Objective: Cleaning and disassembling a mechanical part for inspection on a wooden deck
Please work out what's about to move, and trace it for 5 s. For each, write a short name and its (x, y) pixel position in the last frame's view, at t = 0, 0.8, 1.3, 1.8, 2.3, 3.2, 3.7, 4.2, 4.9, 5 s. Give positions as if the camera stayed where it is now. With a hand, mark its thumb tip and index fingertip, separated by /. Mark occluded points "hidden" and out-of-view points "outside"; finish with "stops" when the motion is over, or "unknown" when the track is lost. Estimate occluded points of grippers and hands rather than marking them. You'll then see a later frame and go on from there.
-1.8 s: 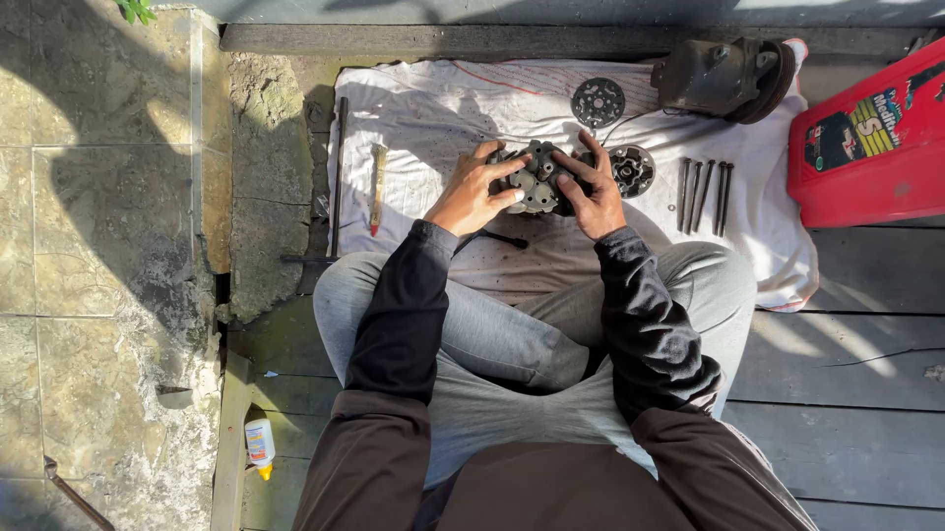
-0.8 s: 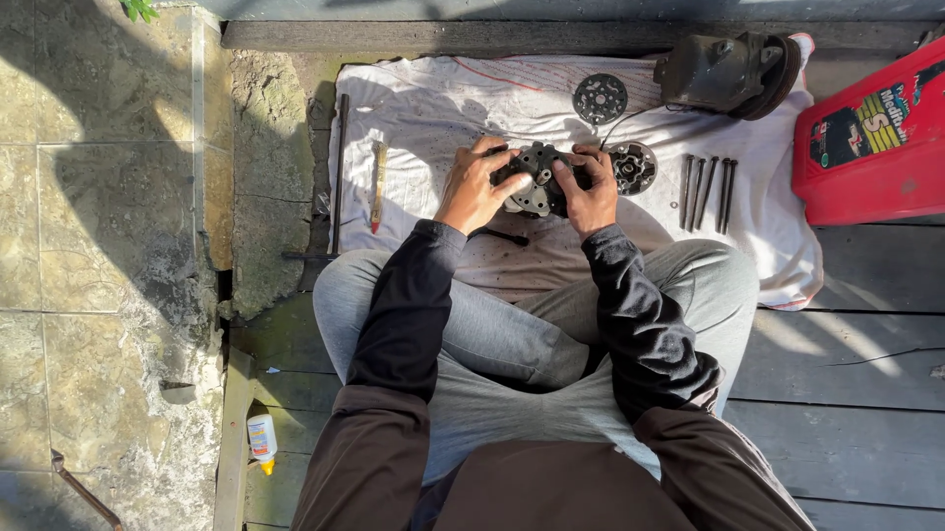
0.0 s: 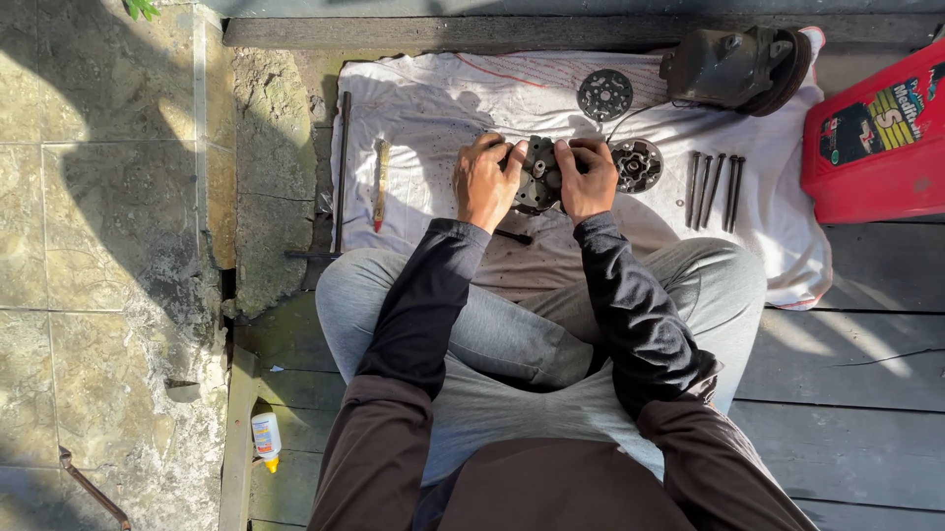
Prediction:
small paintbrush with red-tipped handle: (381, 183) (381, 183) (381, 183) (381, 183) (377, 163) (490, 152) (475, 144) (492, 137) (512, 141) (503, 129)
left hand: (528, 149)/(517, 155) (523, 176)/(518, 158) (524, 173)/(520, 155) (469, 140)/(451, 111) (376, 181)/(365, 180) (478, 132)/(486, 146) (472, 128)/(479, 133) (495, 132)/(501, 129) (509, 133)/(514, 134) (503, 126)/(511, 128)
right hand: (557, 143)/(559, 154) (579, 142)/(569, 150) (580, 143)/(572, 149) (539, 217)/(557, 149) (537, 213)/(557, 142) (543, 209)/(564, 143) (543, 209)/(565, 144) (541, 217)/(562, 145) stops

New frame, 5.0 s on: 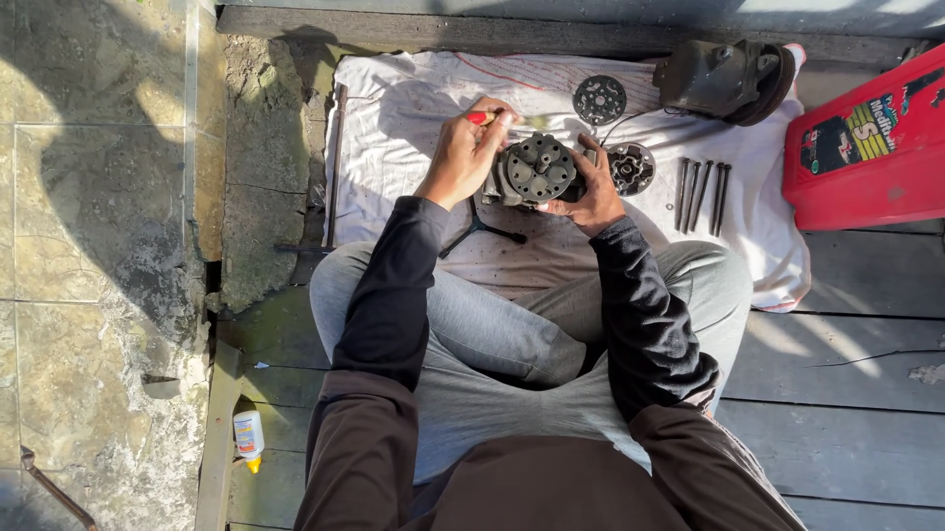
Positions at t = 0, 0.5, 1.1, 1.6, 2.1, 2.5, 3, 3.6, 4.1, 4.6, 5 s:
small paintbrush with red-tipped handle: (506, 119) (498, 122) (486, 125) (499, 133) (478, 123) (489, 149) (485, 158) (532, 161) (494, 133) (509, 135) (499, 104)
left hand: (505, 118)/(513, 121) (499, 130)/(498, 122) (488, 125)/(491, 124) (503, 123)/(505, 134) (471, 101)/(477, 120) (489, 130)/(485, 142) (484, 137)/(482, 150) (535, 159)/(540, 160) (484, 126)/(483, 119) (499, 132)/(493, 129) (490, 99)/(484, 94)
right hand: (535, 212)/(557, 145) (537, 210)/(558, 148) (538, 209)/(561, 146) (537, 208)/(560, 143) (537, 208)/(560, 143) (536, 208)/(558, 144) (535, 206)/(560, 141) (535, 202)/(576, 130) (532, 201)/(587, 128) stops

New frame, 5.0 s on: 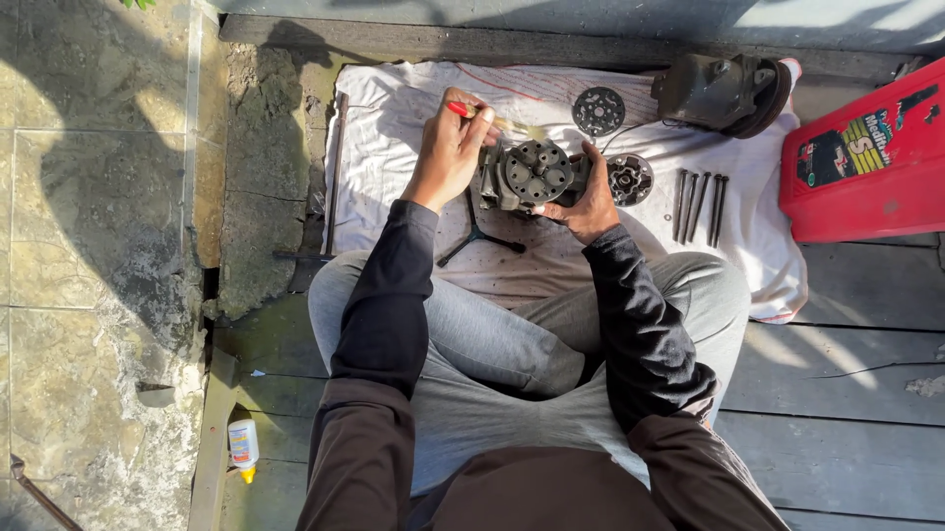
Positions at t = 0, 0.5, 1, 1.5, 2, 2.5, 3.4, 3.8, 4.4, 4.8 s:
small paintbrush with red-tipped handle: (498, 121) (504, 119) (497, 128) (478, 148) (471, 148) (517, 154) (499, 128) (506, 140) (515, 142) (489, 151)
left hand: (489, 116)/(483, 111) (501, 111)/(498, 108) (488, 115)/(481, 117) (473, 130)/(464, 132) (466, 124)/(458, 138) (511, 147)/(506, 145) (495, 118)/(487, 117) (496, 129)/(493, 129) (511, 134)/(507, 134) (496, 129)/(482, 137)
right hand: (534, 213)/(584, 142) (533, 216)/(580, 143) (532, 217)/(577, 142) (530, 219)/(553, 155) (532, 217)/(556, 153) (528, 221)/(556, 149) (533, 218)/(580, 142) stops

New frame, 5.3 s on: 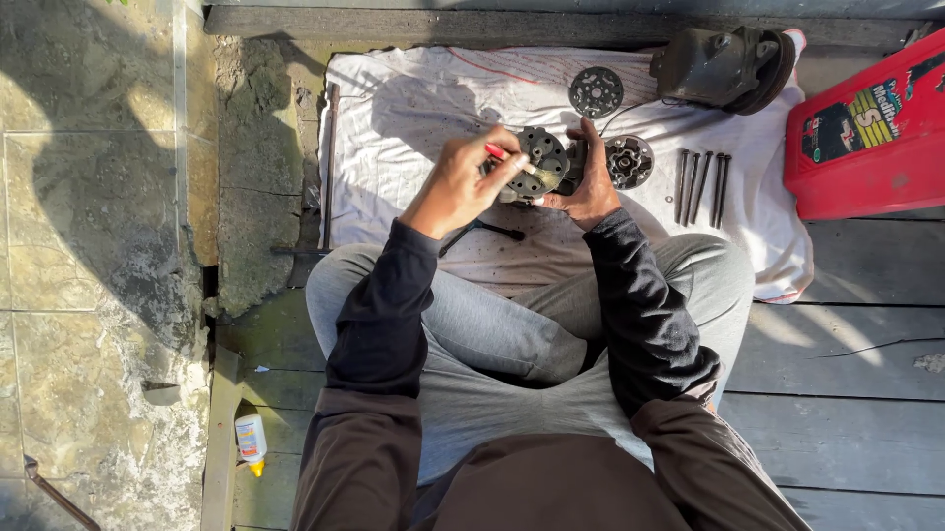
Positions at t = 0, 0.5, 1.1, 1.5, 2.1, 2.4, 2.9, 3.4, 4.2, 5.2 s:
small paintbrush with red-tipped handle: (521, 165) (508, 156) (533, 178) (508, 133) (477, 115) (460, 107) (409, 111) (404, 130) (415, 155) (415, 155)
thin black perforated gasket disc: (595, 91) (595, 91) (595, 91) (595, 91) (595, 91) (595, 91) (595, 91) (584, 85) (545, 147) (555, 144)
metal compressor body with perforated top: (532, 165) (528, 166) (538, 164) (521, 171) (521, 186) stops
left hand: (520, 160)/(519, 159) (507, 148)/(497, 151) (542, 178)/(546, 170) (520, 128)/(506, 123) (473, 107)/(459, 107) (453, 97)/(446, 102) (402, 128)/(393, 125) (392, 144)/(362, 142) (493, 126)/(500, 125) (512, 161)/(514, 120)
right hand: (531, 203)/(586, 116) (533, 202)/(586, 115) (531, 200)/(577, 120) (533, 202)/(577, 122) (562, 195)/(596, 111) (664, 130)/(608, 113) (629, 110)/(645, 102) (574, 115)/(605, 58) (559, 184)/(615, 67) (583, 169)/(597, 127)

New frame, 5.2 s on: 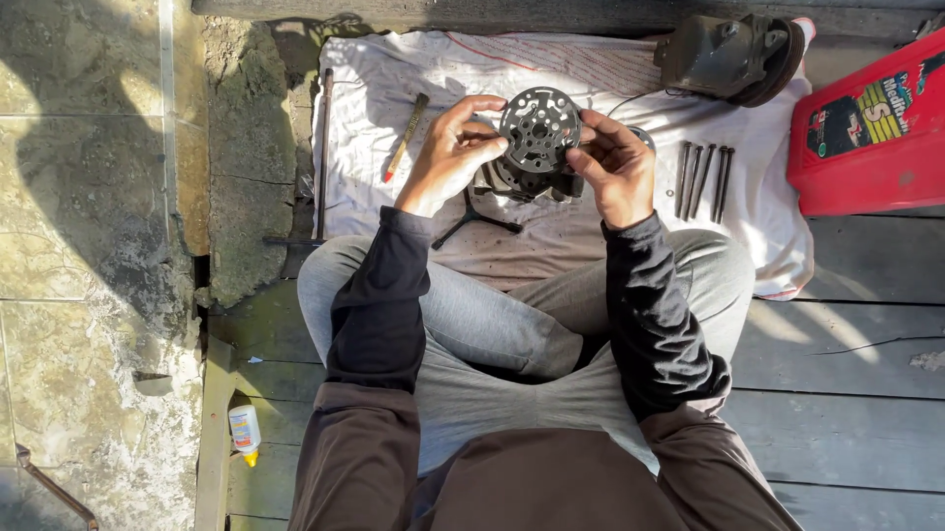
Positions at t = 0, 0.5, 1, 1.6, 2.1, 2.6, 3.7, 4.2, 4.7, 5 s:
thin black perforated gasket disc: (540, 128) (532, 124) (535, 148) (531, 147) (527, 156) stops
left hand: (501, 148)/(504, 107) (512, 145)/(499, 106) (506, 157)/(503, 139) (503, 161)/(499, 151) (495, 162)/(496, 158) (486, 152)/(490, 143) (497, 162)/(501, 148) (498, 166)/(498, 153) stops
right hand: (572, 157)/(587, 115) (564, 149)/(580, 109) (556, 155)/(574, 120) (534, 196)/(570, 103) (533, 199)/(568, 107) (535, 200)/(566, 110) (544, 196)/(565, 117) (542, 199)/(560, 120) stops

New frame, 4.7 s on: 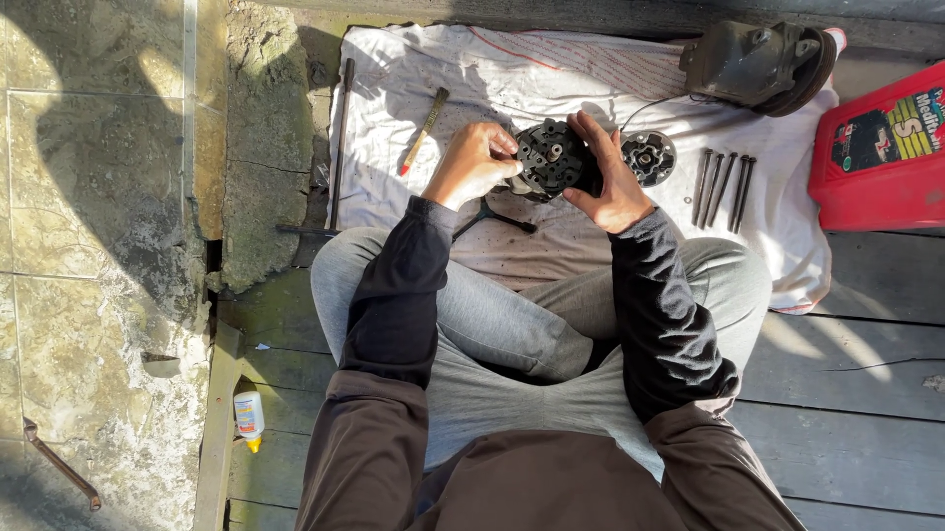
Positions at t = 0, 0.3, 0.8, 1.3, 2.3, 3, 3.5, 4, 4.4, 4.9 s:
left hand: (514, 168)/(514, 154) (514, 167)/(514, 153) (514, 165)/(513, 151) (516, 167)/(521, 128) (519, 185)/(512, 123) (520, 162)/(508, 132) (519, 161)/(509, 135) (500, 174)/(501, 113) (497, 174)/(497, 116) (423, 140)/(410, 137)
right hand: (563, 197)/(580, 114) (559, 196)/(579, 115) (555, 198)/(581, 115) (551, 196)/(569, 121) (547, 196)/(567, 124) (547, 192)/(567, 120) (544, 192)/(567, 118) (530, 197)/(576, 113) stops

